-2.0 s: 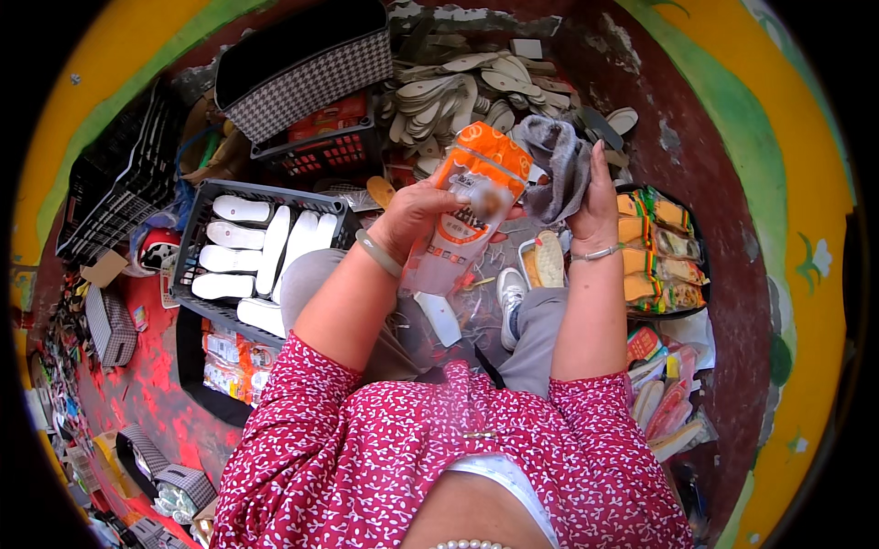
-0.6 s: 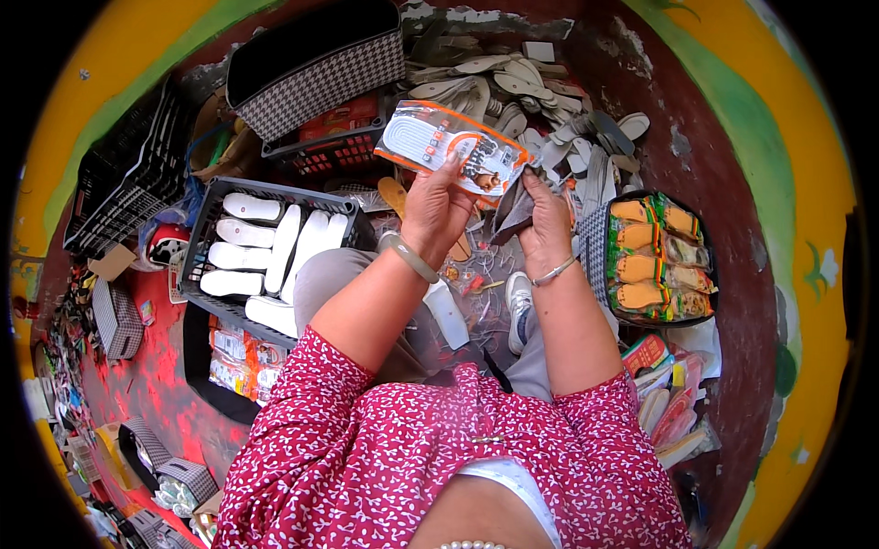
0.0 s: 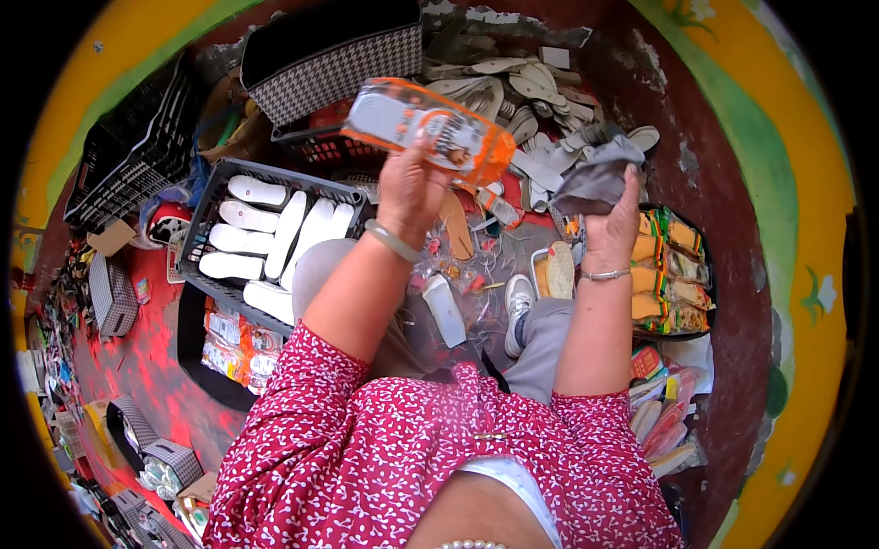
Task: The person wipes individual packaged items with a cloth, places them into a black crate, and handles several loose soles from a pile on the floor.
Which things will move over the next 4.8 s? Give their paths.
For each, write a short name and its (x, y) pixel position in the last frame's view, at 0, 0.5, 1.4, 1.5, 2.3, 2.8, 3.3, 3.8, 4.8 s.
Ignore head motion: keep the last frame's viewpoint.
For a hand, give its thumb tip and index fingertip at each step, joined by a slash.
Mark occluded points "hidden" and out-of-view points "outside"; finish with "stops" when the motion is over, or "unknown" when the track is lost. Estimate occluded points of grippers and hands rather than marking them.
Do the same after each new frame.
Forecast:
orange and clear insole packet: (430, 130) (466, 140) (202, 269) (182, 300) (267, 384) (268, 381) (266, 368) hidden hidden
gray wiping cloth: (599, 176) (476, 164) (515, 279) (515, 273) (509, 276) (516, 279) (478, 302) (446, 342) (519, 281)
left hand: (425, 135)/(418, 110) (456, 149)/(488, 141) (187, 295)/(178, 274) (179, 316)/(169, 299) (253, 385)/(246, 384) (287, 381)/(281, 380) (284, 370)/(282, 372) (244, 287)/(246, 291) (452, 216)/(449, 207)
right hand: (624, 170)/(618, 157) (486, 194)/(473, 158) (528, 257)/(511, 235) (525, 256)/(509, 233) (516, 262)/(500, 241) (519, 265)/(506, 245) (487, 285)/(475, 264) (459, 332)/(443, 327) (530, 297)/(525, 272)

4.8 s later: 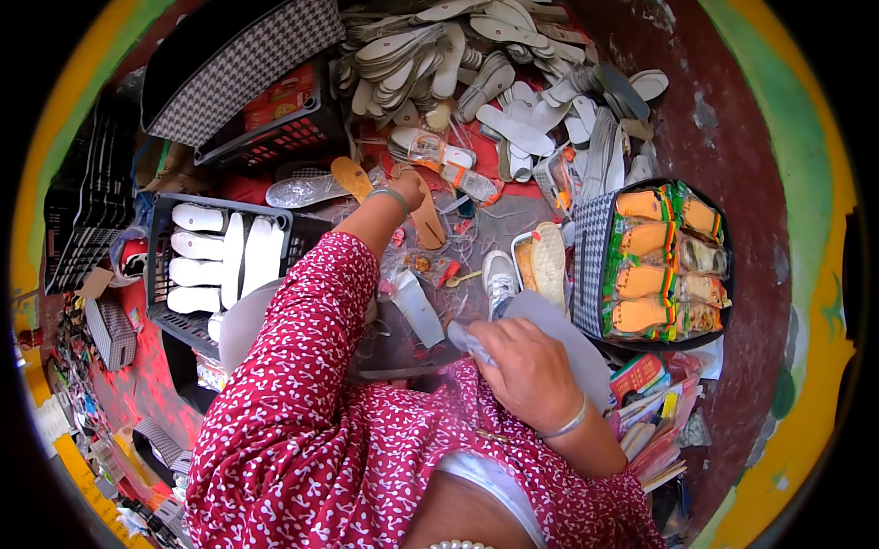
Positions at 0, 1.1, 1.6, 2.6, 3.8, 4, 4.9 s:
gray wiping cloth: (470, 343) (508, 362) (476, 341) (506, 196) (367, 268) (368, 203) (324, 230)
orange and clear insole packet: (431, 147) (453, 156) (404, 302) (364, 214) (384, 219) (383, 259) (344, 191)
left hand: (418, 198)/(415, 186) (433, 114)/(433, 110) (400, 237)/(376, 212) (311, 175)/(352, 112) (306, 161)/(383, 141) (304, 174)/(405, 153) (288, 156)/(340, 136)
right hand: (486, 361)/(477, 332) (524, 339)/(523, 330) (461, 281)/(450, 265) (576, 156)/(543, 115) (366, 299)/(364, 221) (348, 243)/(365, 171) (332, 268)/(319, 210)

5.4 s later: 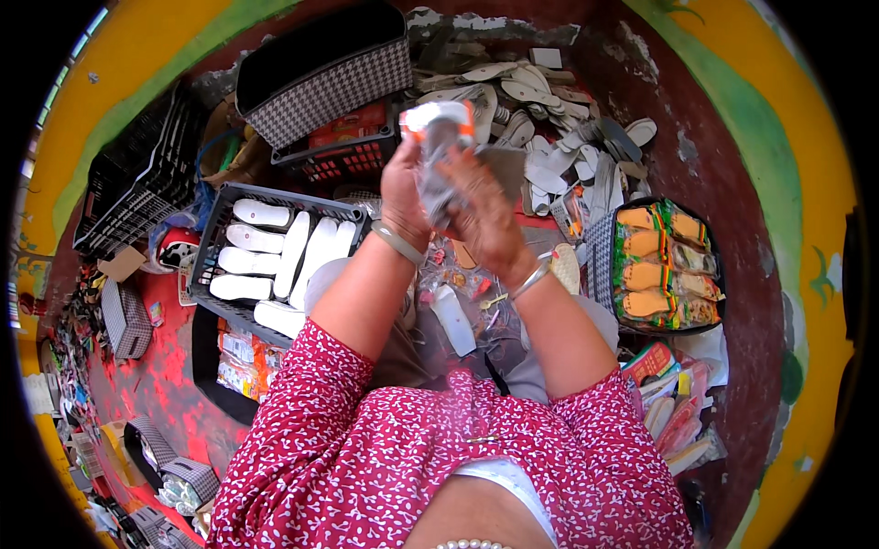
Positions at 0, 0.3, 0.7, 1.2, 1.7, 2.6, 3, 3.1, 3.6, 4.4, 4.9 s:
gray wiping cloth: (444, 178) (478, 153) (506, 181) (501, 181) (509, 209) (511, 224) (574, 210) (593, 200) (511, 199) (529, 201) (592, 184)
orange and clear insole packet: (441, 162) (453, 186) (444, 163) (472, 170) (458, 161) (480, 230) (454, 207) (451, 193) (469, 195) (492, 209) (484, 201)
left hand: (410, 131)/(453, 126) (427, 140)/(466, 132) (415, 134)/(446, 122) (469, 152)/(470, 136) (442, 139)/(445, 126) (475, 230)/(474, 226) (458, 203)/(454, 201) (460, 186)/(460, 183) (479, 177)/(479, 156) (509, 210)/(517, 186) (490, 192)/(504, 165)
right hand: (449, 202)/(443, 163) (489, 164)/(485, 132) (531, 150)/(502, 142) (489, 182)/(489, 165) (496, 202)/(492, 191) (514, 230)/(520, 226) (572, 187)/(573, 181) (601, 169)/(595, 165) (541, 170)/(523, 145) (554, 163)/(553, 167) (670, 171)/(646, 146)

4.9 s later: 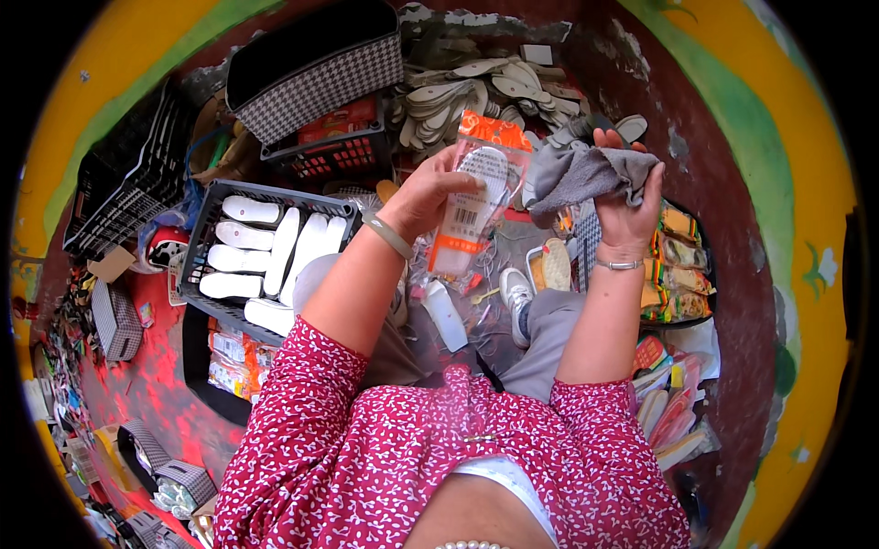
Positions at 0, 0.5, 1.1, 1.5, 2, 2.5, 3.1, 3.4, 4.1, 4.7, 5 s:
gray wiping cloth: (584, 178) (494, 191) (520, 187) (542, 201) (529, 180) (563, 184) (518, 189) (530, 189) (515, 195) (484, 221) (468, 250)
orange and clear insole packet: (475, 195) (483, 229) (483, 239) (481, 208) (477, 218) (476, 212) (478, 212) (476, 218) (474, 192) (459, 187) (437, 163)
left hand: (482, 185)/(495, 159) (500, 214)/(518, 176) (497, 234)/(525, 188) (478, 206)/(495, 152) (488, 212)/(507, 152) (479, 204)/(488, 138) (489, 196)/(499, 147) (496, 209)/(511, 161) (478, 169)/(482, 133) (462, 155)/(462, 126) (435, 135)/(435, 112)
right hand: (662, 167)/(638, 141) (483, 195)/(491, 153) (522, 151)/(513, 173) (582, 149)/(551, 158) (554, 161)/(534, 134) (592, 154)/(596, 140) (522, 161)/(535, 125) (524, 160)/(530, 139) (548, 148)/(523, 129) (474, 190)/(467, 179) (454, 212)/(444, 200)

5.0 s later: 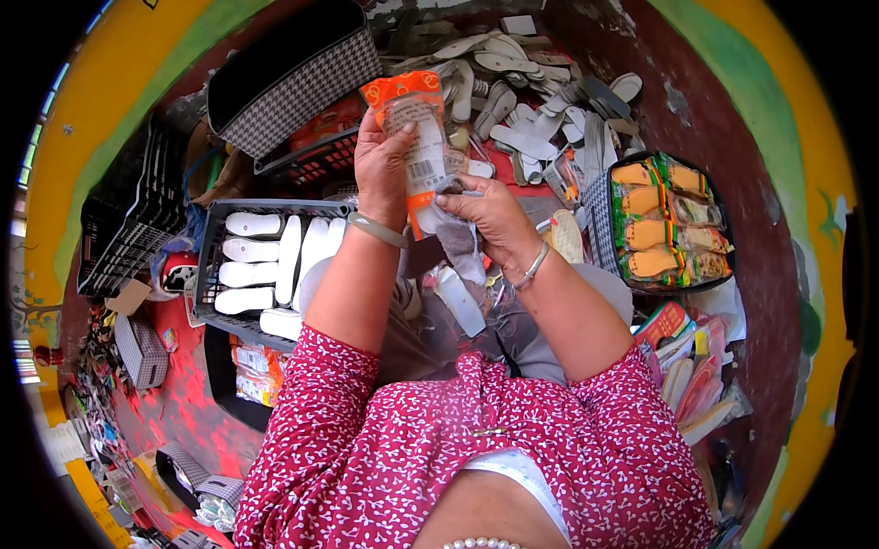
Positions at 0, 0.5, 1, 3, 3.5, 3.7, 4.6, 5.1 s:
gray wiping cloth: (460, 236) (477, 211) (522, 207) (444, 235) (412, 159) (397, 217) (452, 148) (499, 153)
orange and clear insole packet: (416, 151) (433, 124) (416, 140) (439, 146) (432, 144) (416, 136) (449, 161) (461, 189)
left hand: (410, 123)/(406, 100) (423, 118)/(398, 110) (394, 113)/(431, 98) (422, 116)/(466, 110) (410, 123)/(453, 111) (393, 114)/(437, 102) (402, 129)/(477, 122) (480, 183)/(496, 138)
right hand: (440, 199)/(429, 188) (475, 190)/(475, 171) (538, 153)/(527, 135) (471, 212)/(447, 188) (428, 171)/(414, 145) (421, 223)/(393, 205) (465, 162)/(455, 124) (505, 134)/(502, 108)

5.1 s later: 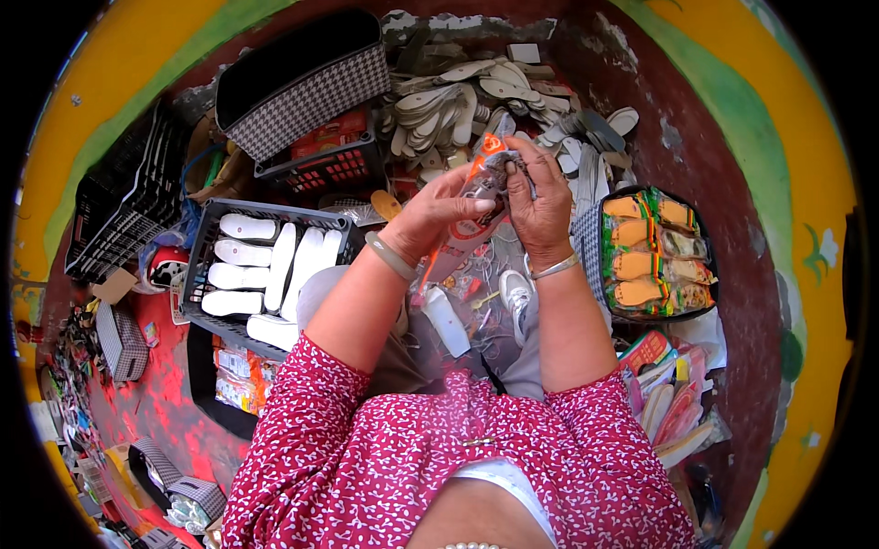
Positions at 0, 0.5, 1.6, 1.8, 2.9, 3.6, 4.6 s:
gray wiping cloth: (505, 181) (476, 187) (563, 178) (544, 173) (531, 200) (418, 217) (408, 222)
orange and clear insole packet: (467, 213) (469, 241) (457, 211) (460, 206) (470, 207) (431, 164) (407, 161)
left hand: (487, 208)/(502, 166) (480, 223)/(500, 170) (452, 155)/(470, 150) (454, 158)/(475, 142) (448, 174)/(484, 149) (395, 136)/(443, 127) (369, 135)/(412, 124)
right hand: (512, 163)/(513, 139) (510, 167)/(514, 138) (601, 147)/(578, 134) (567, 160)/(557, 131) (550, 157)/(522, 155) (413, 239)/(401, 200) (418, 225)/(419, 189)

